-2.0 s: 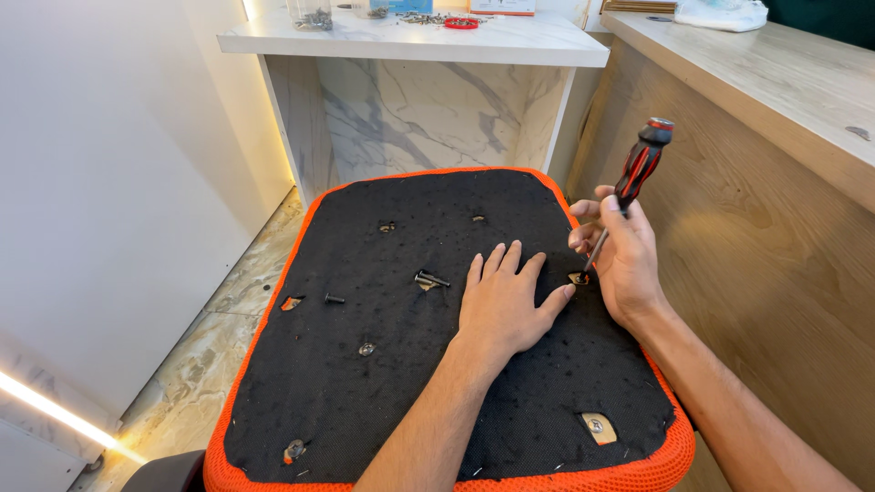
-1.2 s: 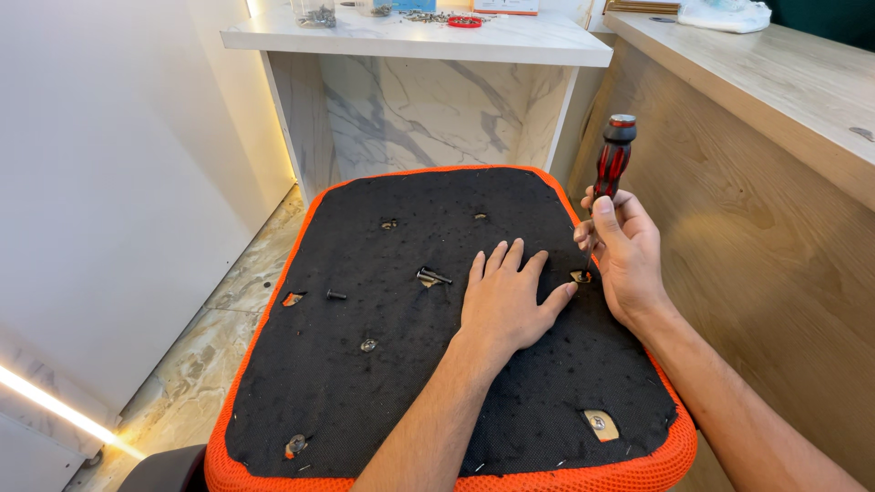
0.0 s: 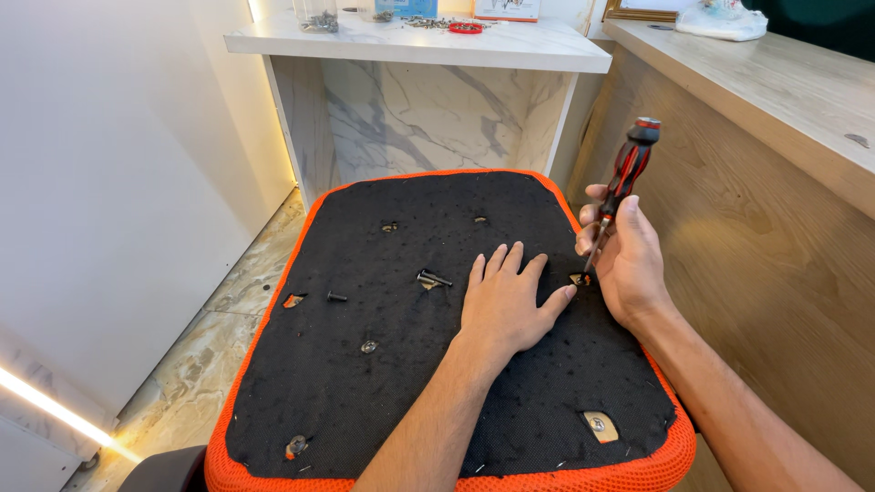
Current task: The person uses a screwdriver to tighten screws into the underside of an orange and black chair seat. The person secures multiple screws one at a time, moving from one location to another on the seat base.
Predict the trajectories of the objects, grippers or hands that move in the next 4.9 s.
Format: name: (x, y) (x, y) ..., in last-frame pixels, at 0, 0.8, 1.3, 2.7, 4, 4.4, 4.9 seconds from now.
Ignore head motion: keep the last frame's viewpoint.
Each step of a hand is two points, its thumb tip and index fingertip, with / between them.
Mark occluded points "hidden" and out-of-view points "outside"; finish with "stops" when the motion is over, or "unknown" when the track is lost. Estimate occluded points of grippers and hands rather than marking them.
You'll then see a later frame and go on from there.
red and black screwdriver: (619, 189) (612, 188) (615, 189) (621, 189) (606, 188) (603, 187) (596, 188)
right hand: (634, 195)/(593, 191) (630, 200)/(591, 195) (624, 198)/(590, 192) (618, 197)/(598, 197) (618, 197)/(588, 194) (613, 200)/(584, 195) (605, 205)/(574, 198)

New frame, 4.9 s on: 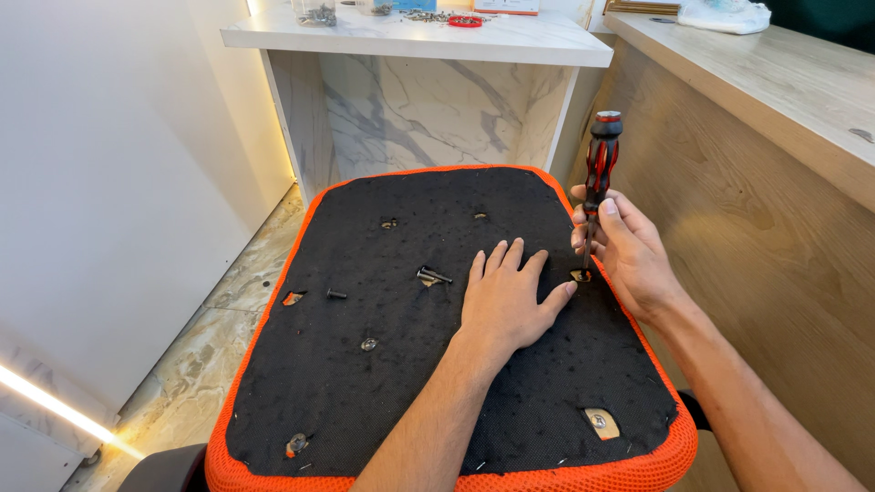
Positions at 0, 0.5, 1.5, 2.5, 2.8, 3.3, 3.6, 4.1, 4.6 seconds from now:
red and black screwdriver: (597, 184) (625, 187) (628, 188) (629, 187) (633, 188) (646, 194) (628, 187) stops
right hand: (607, 201)/(576, 195) (595, 243)/(583, 239) (597, 239)/(577, 234) (604, 226)/(589, 231) (598, 241)/(596, 236) (609, 237)/(589, 231) (594, 234)/(585, 241) (589, 243)/(591, 244) (594, 242)/(582, 240)

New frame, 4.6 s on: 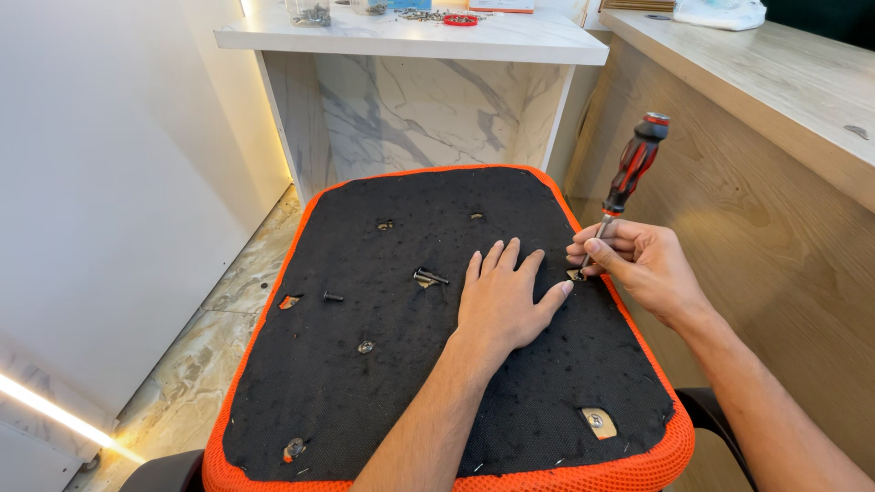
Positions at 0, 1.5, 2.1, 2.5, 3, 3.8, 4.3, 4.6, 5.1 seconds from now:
red and black screwdriver: (622, 186) (635, 188) (616, 185) (596, 186) (620, 186) (624, 186) (643, 191) (628, 187) (629, 185)

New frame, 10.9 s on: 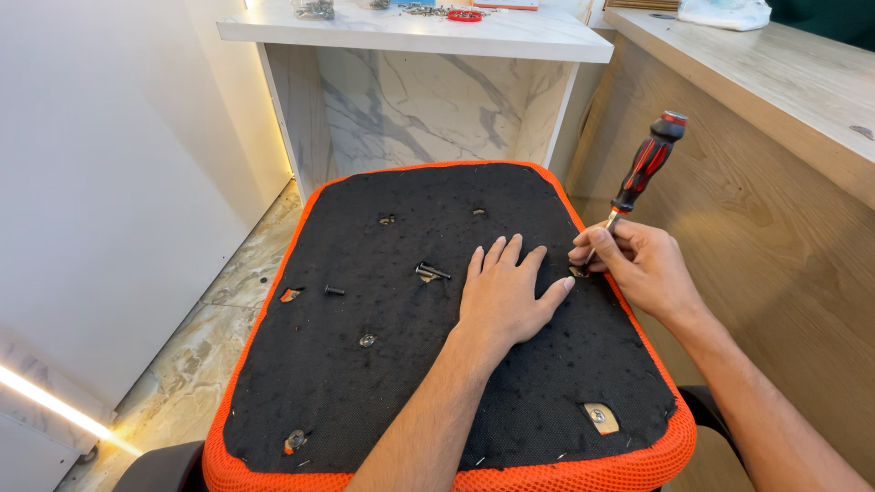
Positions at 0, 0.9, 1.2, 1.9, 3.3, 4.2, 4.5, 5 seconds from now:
red and black screwdriver: (633, 184) (618, 181) (621, 180) (610, 179) (626, 180) (616, 182) (628, 183) (641, 186)
right hand: (598, 231)/(584, 242) (590, 236)/(583, 232) (586, 236)/(585, 232) (585, 234)/(590, 234) (595, 225)/(581, 218) (592, 235)/(588, 232) (595, 233)/(575, 232) (603, 227)/(585, 221)

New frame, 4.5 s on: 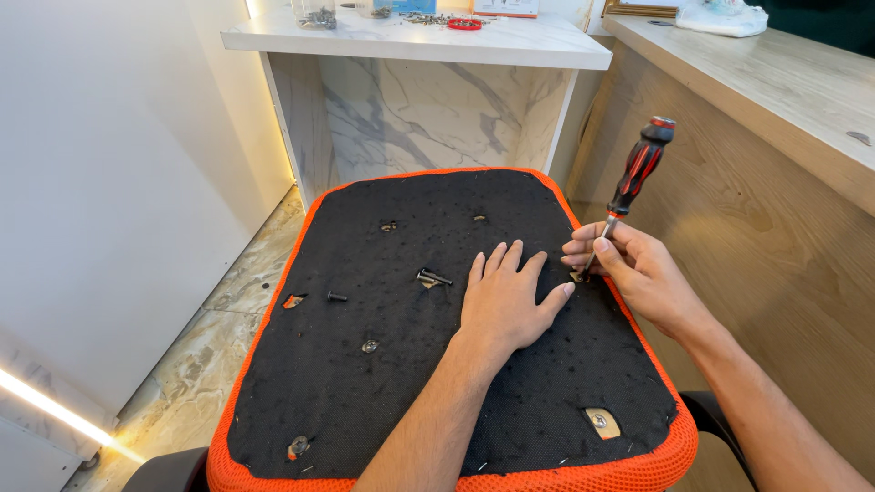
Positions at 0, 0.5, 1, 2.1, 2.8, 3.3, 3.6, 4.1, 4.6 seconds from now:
right hand: (596, 239)/(575, 238) (603, 233)/(585, 228) (597, 234)/(577, 228) (594, 235)/(581, 238) (603, 235)/(584, 233) (596, 237)/(583, 231) (590, 244)/(600, 243) (591, 248)/(597, 246) (590, 244)/(584, 242)

